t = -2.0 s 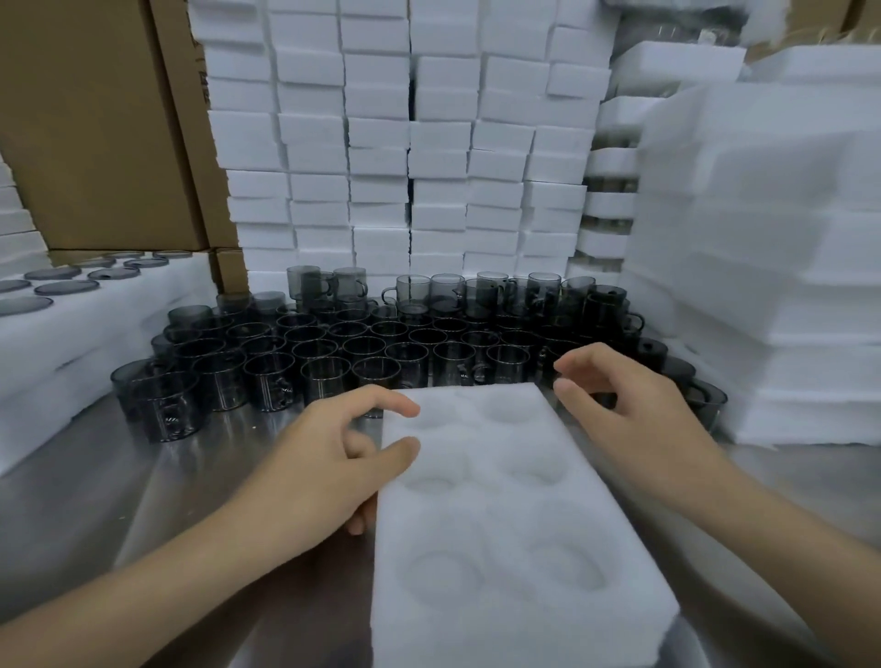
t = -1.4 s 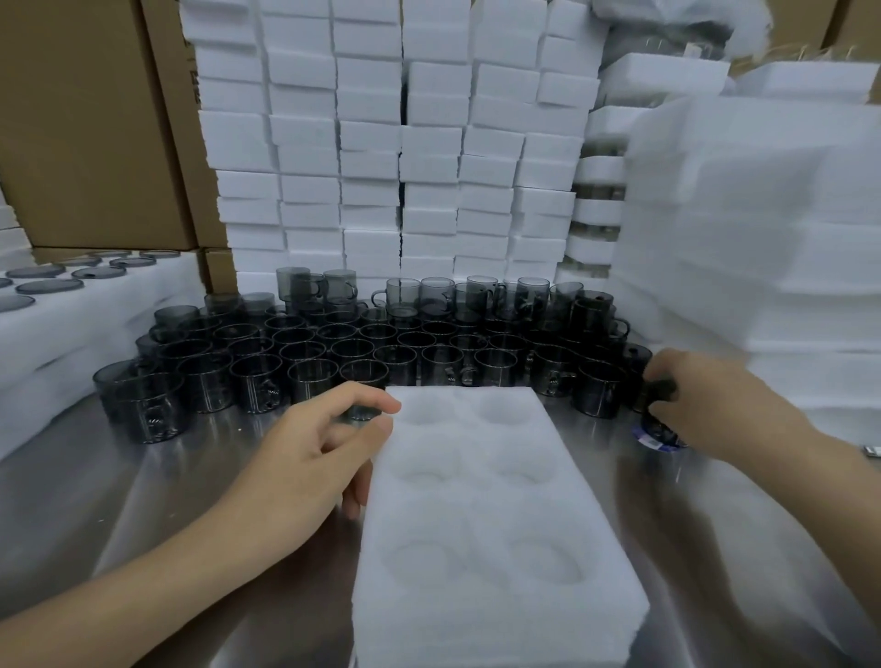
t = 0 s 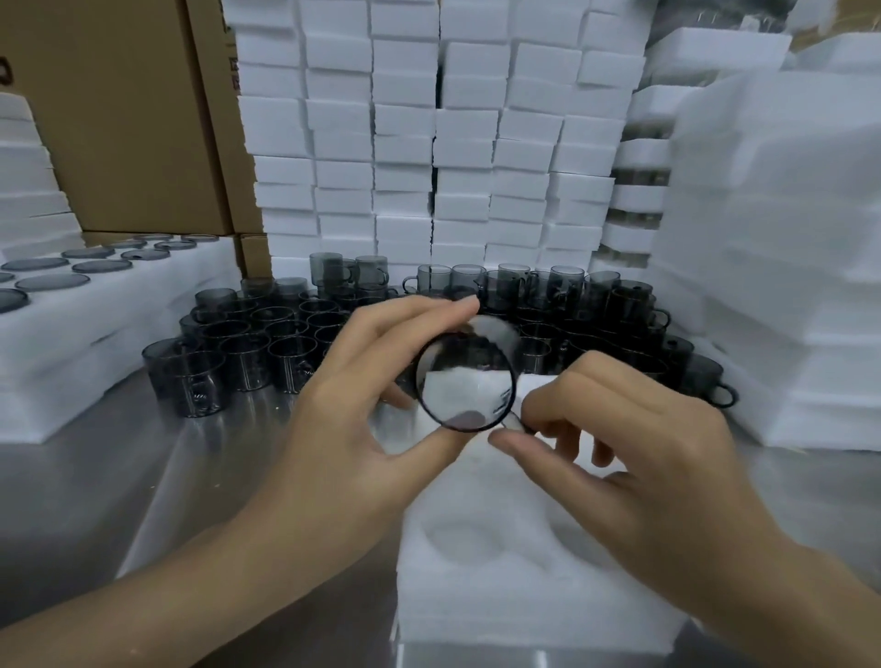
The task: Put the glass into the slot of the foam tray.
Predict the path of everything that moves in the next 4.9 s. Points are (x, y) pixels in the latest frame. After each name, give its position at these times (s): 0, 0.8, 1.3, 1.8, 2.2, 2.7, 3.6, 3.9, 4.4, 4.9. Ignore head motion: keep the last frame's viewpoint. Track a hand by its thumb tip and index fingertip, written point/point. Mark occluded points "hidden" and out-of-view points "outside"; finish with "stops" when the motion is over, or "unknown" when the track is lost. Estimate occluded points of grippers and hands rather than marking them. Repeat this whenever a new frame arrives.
white six-slot foam tray: (523, 516) (523, 516) (523, 516) (523, 516) (523, 516) (523, 516) (523, 516) (523, 516) (540, 531) (566, 569)
smoky glass mug: (467, 375) (480, 347) (481, 327) (482, 333) (477, 376) (495, 403) (486, 383) (484, 390) (519, 352) (500, 397)
left hand: (470, 418)/(465, 301) (460, 396)/(444, 287) (417, 368)/(443, 302) (440, 383)/(441, 296) (476, 415)/(454, 318) (479, 452)/(478, 347) (476, 445)/(469, 350) (482, 451)/(466, 322) (475, 478)/(472, 419) (471, 473)/(474, 381)
right hand: (504, 423)/(533, 434) (523, 406)/(529, 383) (570, 353)/(546, 333) (564, 365)/(542, 334) (503, 432)/(523, 329) (513, 436)/(508, 344) (516, 443)/(517, 334) (507, 451)/(523, 361) (538, 398)/(545, 368) (526, 419)/(502, 384)

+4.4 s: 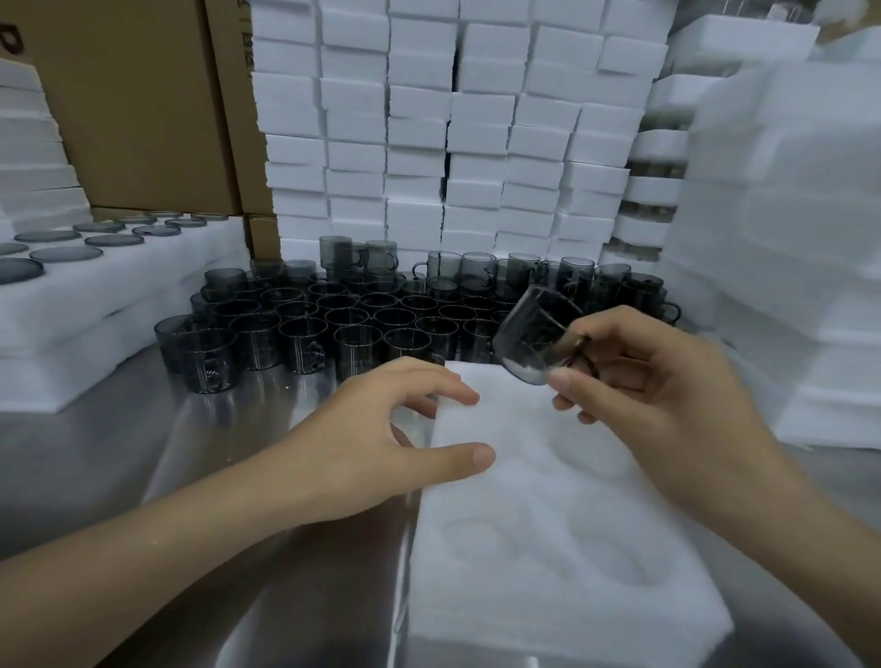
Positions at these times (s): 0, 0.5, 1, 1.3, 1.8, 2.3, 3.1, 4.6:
white six-slot foam tray: (551, 512) (575, 550) (575, 549) (575, 549) (575, 549) (575, 549) (488, 483) (508, 522)
smoky glass mug: (535, 336) (513, 381) (505, 387) (505, 396) (507, 404) (504, 410) (430, 370) (430, 370)
smoky glass mug: (358, 351) (358, 351) (358, 351) (358, 351) (358, 351) (358, 351) hidden (505, 386)
left hand: (488, 458)/(485, 402) (484, 454)/(489, 364) (479, 453)/(503, 351) (476, 445)/(499, 370) (472, 443)/(499, 379) (486, 462)/(501, 411) (383, 349)/(401, 343) (470, 385)/(482, 340)
right hand: (552, 383)/(561, 353) (539, 403)/(516, 369) (541, 399)/(512, 365) (549, 402)/(509, 370) (546, 408)/(553, 423) (547, 406)/(540, 420) (530, 415)/(561, 453) (519, 424)/(529, 373)

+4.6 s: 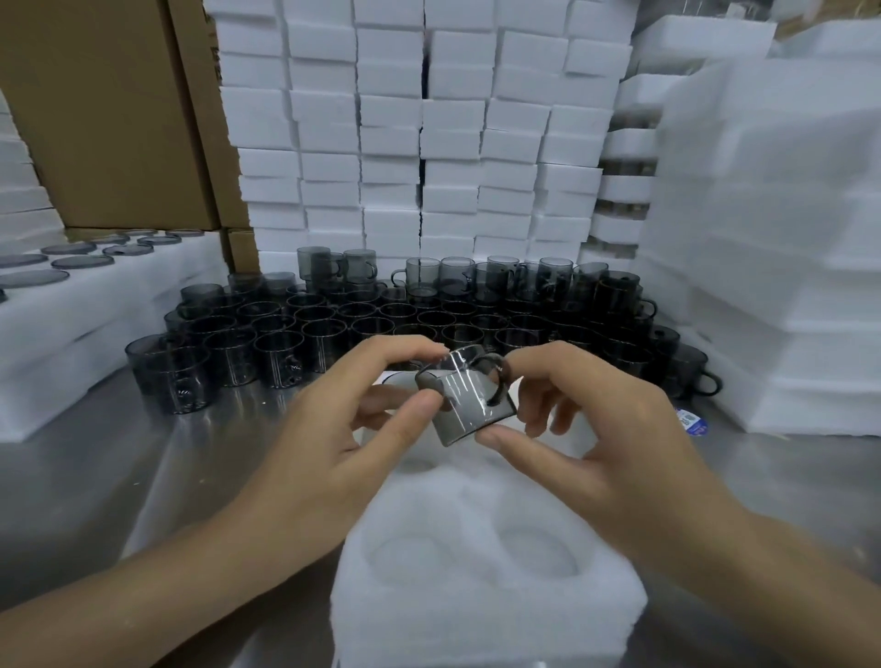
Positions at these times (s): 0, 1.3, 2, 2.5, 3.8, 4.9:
smoky glass mug: (467, 395) (467, 361) (486, 369) (475, 413) (481, 408) (510, 393)
left hand: (435, 395)/(447, 349) (462, 429)/(456, 322) (434, 432)/(451, 324) (406, 418)/(456, 374) (426, 396)/(440, 377) (455, 444)/(449, 331)
right hand: (487, 431)/(494, 380) (504, 404)/(477, 328) (479, 433)/(485, 329) (472, 459)/(467, 367) (522, 369)/(495, 380) (483, 434)/(497, 360)

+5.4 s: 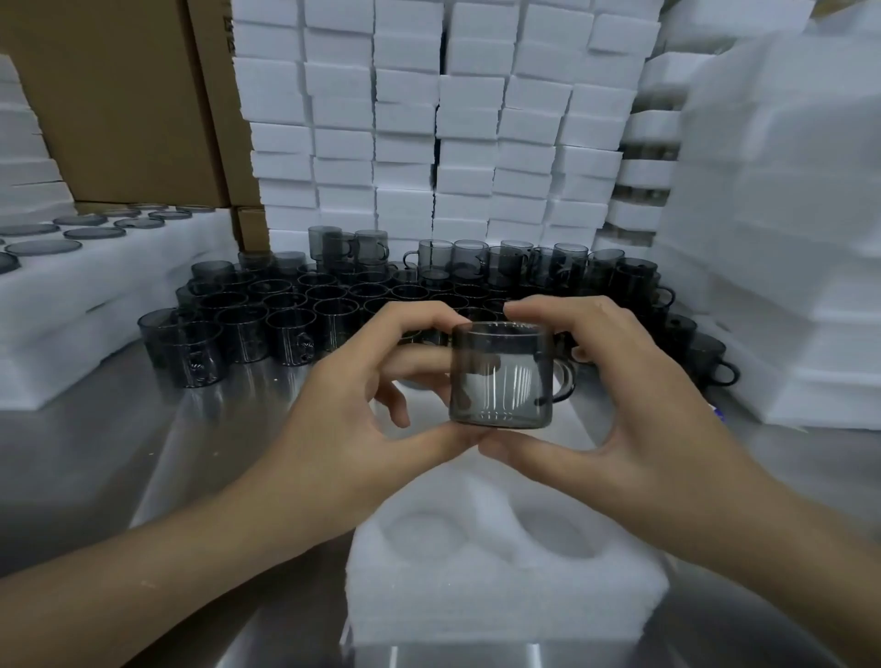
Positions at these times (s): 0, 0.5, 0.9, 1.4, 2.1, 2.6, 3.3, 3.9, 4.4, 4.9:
smoky glass mug: (502, 375) (494, 366) (484, 397) (525, 359) (533, 367) (532, 381) (524, 379) (524, 379) (524, 379) hidden
smoky glass mug: (293, 336) (293, 336) (293, 336) (293, 336) (293, 336) (293, 336) (293, 336) (329, 364) (436, 372) (506, 357)
left hand: (483, 416)/(462, 320) (492, 431)/(474, 305) (487, 455)/(487, 335) (474, 410)/(451, 307) (469, 439)/(479, 341) (468, 435)/(480, 351) (296, 329)/(294, 298) (364, 380)/(351, 365) (513, 405)/(457, 380) (553, 423)/(498, 351)
right hand: (486, 445)/(498, 323) (509, 406)/(521, 337) (467, 387)/(453, 410) (542, 353)/(533, 364) (540, 376)/(526, 381) (526, 382)/(508, 335) (523, 402)/(490, 362) (520, 401)/(486, 366) (513, 396)/(510, 359) (561, 351)/(552, 347)

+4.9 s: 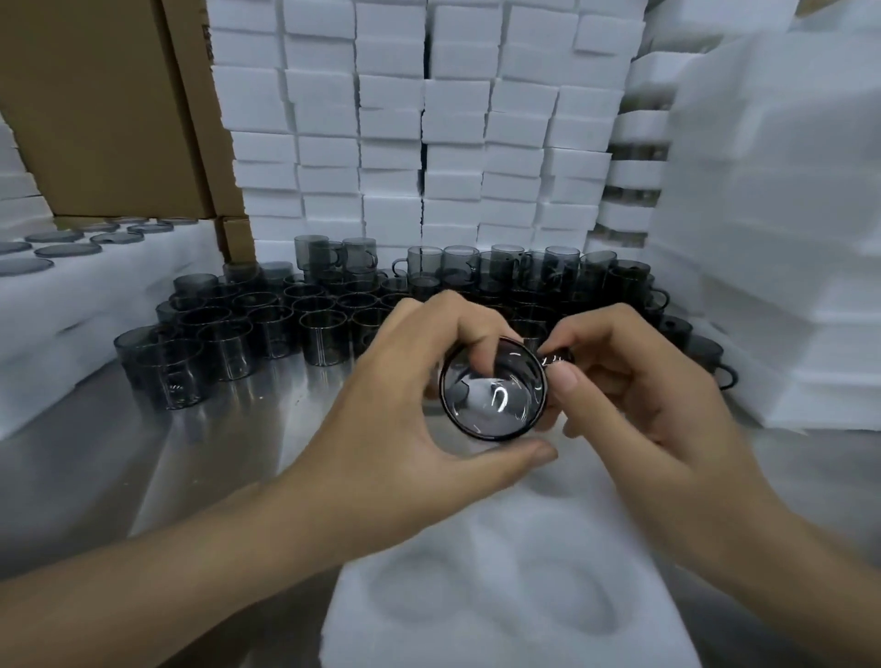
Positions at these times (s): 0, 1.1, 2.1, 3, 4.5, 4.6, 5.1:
smoky glass mug: (493, 388) (501, 363) (518, 379) (530, 374) (522, 380) (526, 373) (514, 378)
left hand: (549, 445)/(488, 369) (496, 412)/(470, 279) (506, 392)/(489, 348) (499, 414)/(478, 290) (478, 393)/(474, 359) (459, 389)/(477, 339) (493, 420)/(487, 335)
right hand: (555, 368)/(545, 363) (539, 404)/(560, 416) (561, 326)/(535, 334) (520, 408)/(529, 319) (492, 440)/(520, 307) (495, 433)/(532, 294) (513, 415)/(529, 290)

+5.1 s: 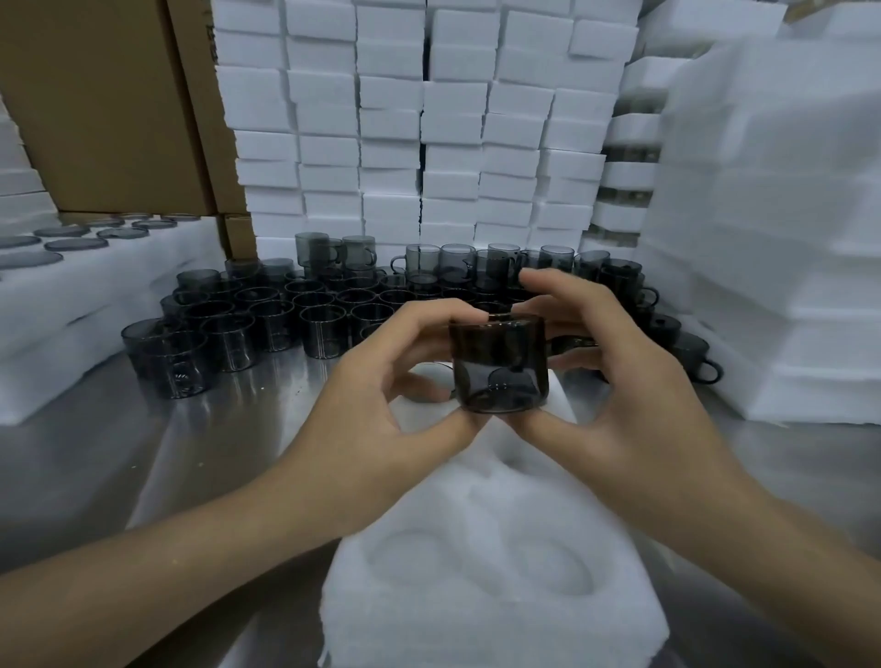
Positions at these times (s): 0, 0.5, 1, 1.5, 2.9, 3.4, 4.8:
smoky glass mug: (500, 364) (454, 377) (426, 419) (430, 429) (433, 442) stops
smoky glass mug: hidden hidden (518, 342) (518, 342) (522, 353) (504, 403) (528, 366)
left hand: (483, 406)/(479, 327) (482, 405)/(477, 323) (440, 420)/(470, 368) (434, 403)/(464, 394) (485, 372)/(484, 315) (445, 358)/(473, 343) (479, 391)/(482, 358)
right hand: (502, 401)/(518, 284) (501, 412)/(497, 345) (501, 428)/(489, 437) (485, 448)/(490, 461) (506, 380)/(528, 363) (487, 441)/(495, 339) (553, 285)/(540, 388)

